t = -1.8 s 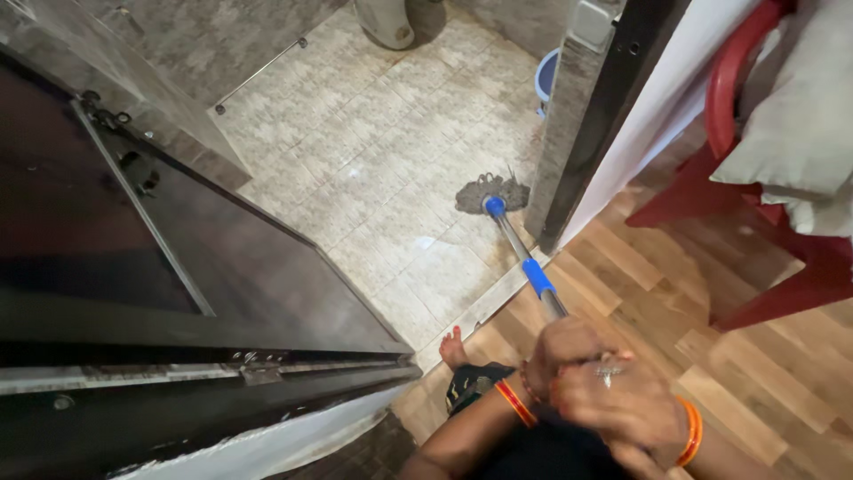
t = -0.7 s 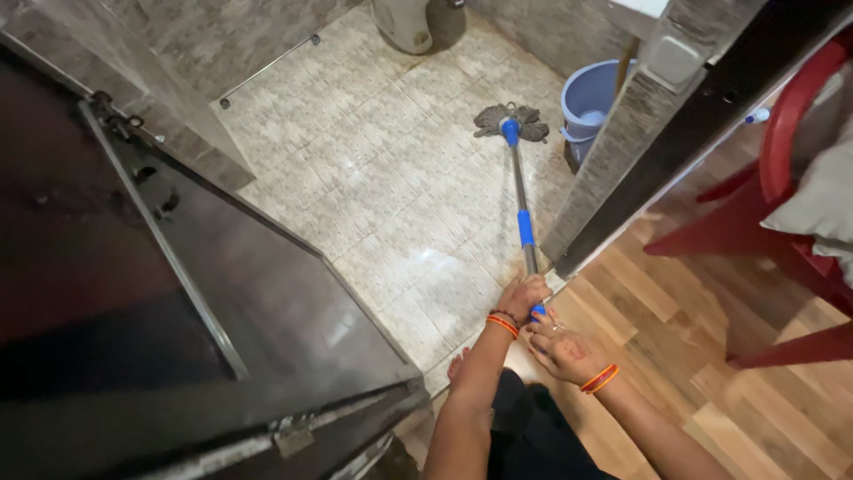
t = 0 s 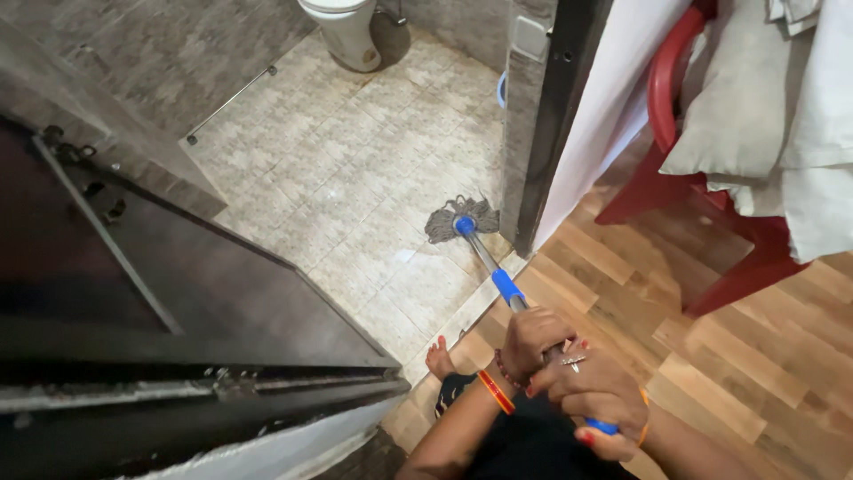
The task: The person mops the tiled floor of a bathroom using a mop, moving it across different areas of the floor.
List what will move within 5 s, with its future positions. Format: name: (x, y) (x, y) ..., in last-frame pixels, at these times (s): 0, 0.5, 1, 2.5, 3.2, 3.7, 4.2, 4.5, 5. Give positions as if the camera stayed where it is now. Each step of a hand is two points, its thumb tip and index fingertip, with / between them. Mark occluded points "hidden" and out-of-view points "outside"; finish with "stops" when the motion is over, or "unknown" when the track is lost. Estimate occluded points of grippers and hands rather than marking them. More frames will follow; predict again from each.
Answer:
string mop with blue and steel handle: (505, 285) (463, 200) (416, 184) (402, 185) (470, 259) (482, 250) (465, 190) (474, 210) (514, 303)
left hand: (580, 339)/(570, 337) (506, 250)/(500, 250) (443, 243)/(444, 235) (442, 232)/(434, 216) (523, 308)/(506, 290) (524, 288)/(519, 291) (487, 237)/(491, 231) (496, 260)/(504, 247) (561, 346)/(550, 351)
right hand: (580, 430)/(567, 413) (484, 284)/(484, 288) (420, 271)/(421, 266) (428, 259)/(430, 255) (494, 361)/(504, 361) (497, 358)/(504, 360) (451, 272)/(459, 268) (471, 307)/(475, 301) (562, 452)/(562, 427)

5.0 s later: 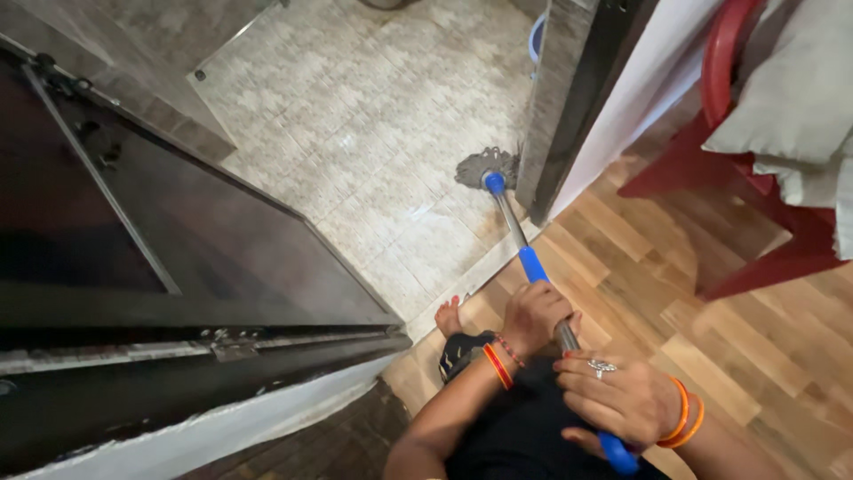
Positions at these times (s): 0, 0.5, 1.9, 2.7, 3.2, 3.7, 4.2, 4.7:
string mop with blue and steel handle: (532, 265) (513, 202) (571, 310) (487, 173) (535, 229) (534, 228) (471, 143) (492, 192)
left hand: (575, 315)/(563, 319) (551, 250)/(543, 253) (643, 380)/(624, 385) (503, 235)/(511, 227) (576, 286)/(574, 281) (595, 290)/(586, 292) (491, 208)/(495, 203) (528, 264)/(530, 254)
right hand: (567, 423)/(571, 398) (534, 317)/(534, 312) outside/(629, 466) (497, 287)/(489, 266) (582, 364)/(577, 338) (580, 369)/(580, 356) (473, 243)/(472, 229) (511, 312)/(516, 302)

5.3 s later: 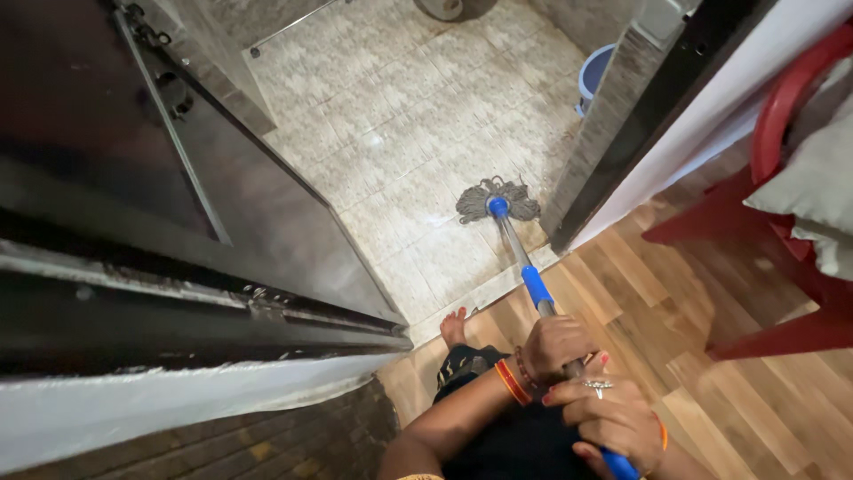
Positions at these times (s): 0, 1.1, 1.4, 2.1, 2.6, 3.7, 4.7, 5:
string mop with blue and steel handle: (536, 285) (500, 196) (537, 266) (518, 232) (492, 152) (502, 278) (487, 230) (504, 295)
left hand: (602, 354)/(592, 355) (515, 266)/(526, 257) (579, 327)/(580, 320) (564, 296)/(554, 296) (506, 215)/(514, 207) (564, 336)/(548, 337) (517, 306)/(522, 285) (567, 370)/(550, 366)
right hand: (572, 441)/(581, 434) (505, 317)/(499, 298) (561, 423)/(573, 401) (544, 373)/(551, 360) (476, 246)/(479, 232) (543, 418)/(547, 410) (506, 349)/(506, 335) (548, 427)/(552, 421)

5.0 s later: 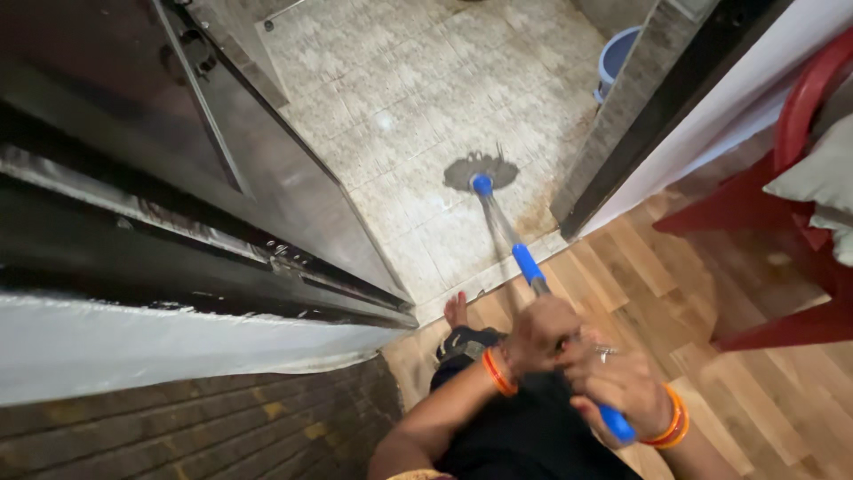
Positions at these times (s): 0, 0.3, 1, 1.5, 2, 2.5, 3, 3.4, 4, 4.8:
string mop with blue and steel handle: (526, 264) (506, 265) (467, 115) (476, 131) (479, 97) (461, 158) (463, 171) (472, 109) (474, 96) (488, 68)
left hand: (585, 343)/(568, 339) (570, 338)/(552, 341) (462, 184)/(459, 176) (476, 207)/(475, 217) (488, 144)/(480, 140) (446, 240)/(437, 235) (448, 245)/(447, 255) (453, 156)/(451, 153) (469, 162)/(458, 150) (482, 127)/(477, 122)
right hand: (571, 393)/(575, 388) (539, 402)/(549, 402) (470, 197)/(472, 183) (464, 259)/(470, 238) (472, 166)/(476, 156) (439, 256)/(444, 243) (449, 271)/(443, 261) (448, 182)/(458, 176) (450, 175)/(458, 166) (463, 134)/(470, 132)

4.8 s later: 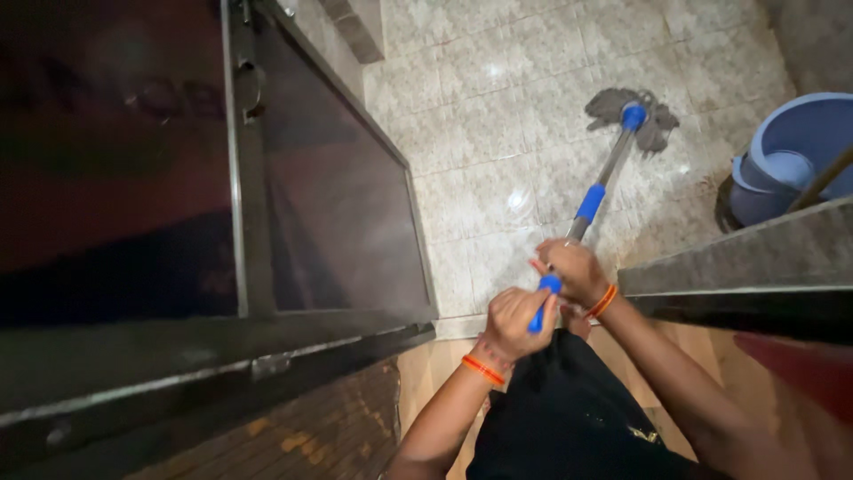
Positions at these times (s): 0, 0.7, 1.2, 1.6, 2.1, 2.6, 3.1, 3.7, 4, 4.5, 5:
string mop with blue and steel handle: (590, 204) (569, 251) (572, 299) (641, 199) (620, 222) (532, 377) (602, 257) (611, 231) (555, 352) (593, 291) (634, 188)
left hand: (552, 297)/(546, 292) (506, 348)/(501, 332) (515, 417)/(513, 415) (595, 302)/(594, 288) (557, 315)/(555, 297) outside (551, 362)/(546, 362) (553, 325)/(551, 305) (483, 462)/(473, 456) (543, 415)/(538, 418) (587, 282)/(594, 262)
right hand: (532, 261)/(542, 262) (517, 320)/(513, 295) (503, 368)/(518, 365) (578, 263)/(590, 256) (562, 293)/(561, 265) (449, 444)/(459, 431) (536, 330)/(546, 323) (536, 286)/(553, 281) (474, 410)/(495, 407) (538, 382)/(545, 367) (576, 255)/(584, 246)

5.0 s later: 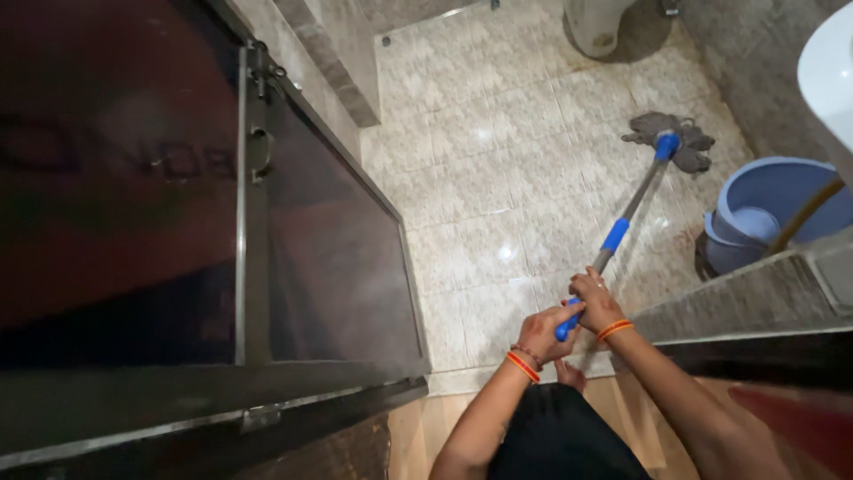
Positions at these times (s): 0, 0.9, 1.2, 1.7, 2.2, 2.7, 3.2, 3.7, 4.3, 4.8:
string mop with blue and steel handle: (614, 236) (506, 400) (548, 309) (598, 204) (510, 347) (481, 391) (555, 220) (548, 247) (448, 311) (496, 247)
left hand: (576, 325)/(582, 305) outside (502, 407)/(503, 403) (574, 294)/(572, 275) (443, 475)/(437, 451) outside (538, 308)/(538, 290) (526, 349)/(528, 345) outside/(449, 466) (544, 361)/(532, 359)
right hand: (563, 300)/(571, 291) outside (496, 397)/(508, 386) (563, 278)/(563, 259) (433, 431)/(449, 422) outside (524, 294)/(527, 271) (529, 273)/(527, 259) (443, 357)/(431, 355) (497, 296)/(494, 276)

